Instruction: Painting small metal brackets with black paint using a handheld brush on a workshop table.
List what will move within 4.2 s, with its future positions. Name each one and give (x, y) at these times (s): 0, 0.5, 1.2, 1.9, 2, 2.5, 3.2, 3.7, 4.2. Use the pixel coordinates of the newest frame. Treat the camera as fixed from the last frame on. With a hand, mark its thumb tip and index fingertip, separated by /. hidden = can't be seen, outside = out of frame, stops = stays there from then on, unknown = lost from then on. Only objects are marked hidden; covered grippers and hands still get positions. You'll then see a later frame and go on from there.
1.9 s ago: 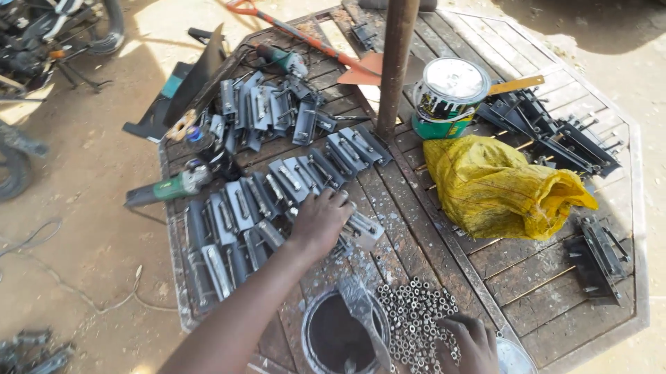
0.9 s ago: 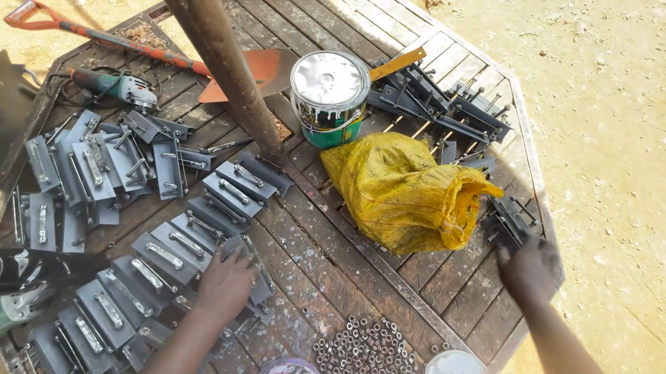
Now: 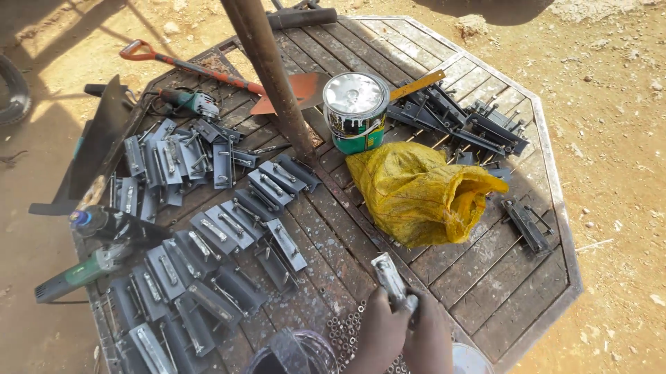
metal angle bracket with two holes: (390, 280) (395, 299) (445, 325) (288, 349) (257, 366) outside (218, 368) (211, 368) (242, 368)
square metal U-bolt: hidden (375, 294) (389, 276) (368, 294) stops
paintbrush: (291, 355) (291, 355) (291, 355) (291, 355) (303, 371) (299, 356) outside outside outside
left hand: (411, 300)/(404, 298) (386, 325)/(384, 315) (404, 321)/(369, 287) outside outside outside outside outside outside
right hand: (408, 323)/(408, 290) (395, 339)/(404, 311) (441, 341)/(447, 333) (323, 371)/(324, 362) outside outside/(307, 363) outside outside outside

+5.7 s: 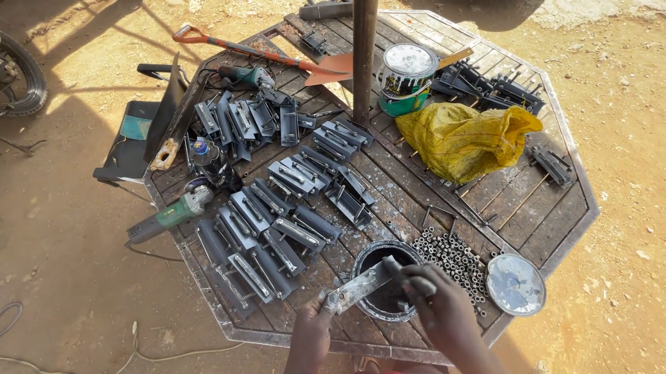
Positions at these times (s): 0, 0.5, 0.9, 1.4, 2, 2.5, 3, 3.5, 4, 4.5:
metal angle bracket with two holes: (361, 287) (363, 282) (356, 268) (361, 263) (367, 270) (357, 253) (371, 266) (379, 278) (370, 270) (382, 278)
paintbrush: (406, 277) (432, 262) (387, 289) (377, 305) (455, 237) (407, 293) (418, 259) (459, 221) (433, 256) (458, 224)
left hand: (334, 300)/(338, 308) (335, 298)/(343, 299) (335, 289)/(346, 293) (336, 284)/(347, 294) (338, 295)/(344, 295) (338, 301)/(339, 287) (346, 304)/(354, 296) (350, 317)/(353, 301) (344, 304)/(347, 292) (350, 304)/(354, 300)
right hand: (412, 286)/(407, 280) (435, 272)/(430, 261) (389, 307)/(380, 286) (384, 316)/(370, 298) (462, 249)/(454, 236) (425, 298)/(409, 292) (427, 274)/(413, 264) (470, 237)/(458, 229) (444, 274)/(431, 253) (482, 227)/(464, 220)

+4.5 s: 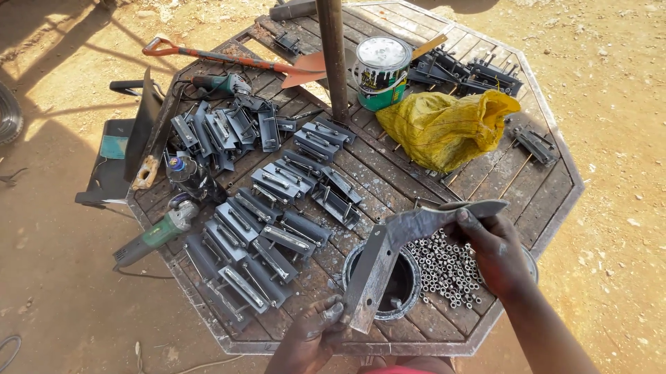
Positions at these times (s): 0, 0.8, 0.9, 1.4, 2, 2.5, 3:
metal angle bracket with two holes: (370, 277) (335, 231) (340, 229) (350, 233) (370, 255) (341, 249) (347, 266)
paintbrush: (437, 218) (399, 297) (396, 276) (393, 311) (431, 222) (441, 227) (418, 249)
left hand: (340, 307)/(344, 303) (323, 279)/(317, 260) (326, 274)/(324, 259) (333, 277)/(333, 263) (344, 292)/(343, 280) (327, 284)/(329, 279) (327, 298)/(324, 289)
right hand: (460, 219)/(443, 214) (411, 316)/(396, 294) (409, 304)/(393, 280) (401, 324)/(384, 301) (447, 229)/(431, 230) (457, 238)/(443, 240) (432, 245)/(423, 240)

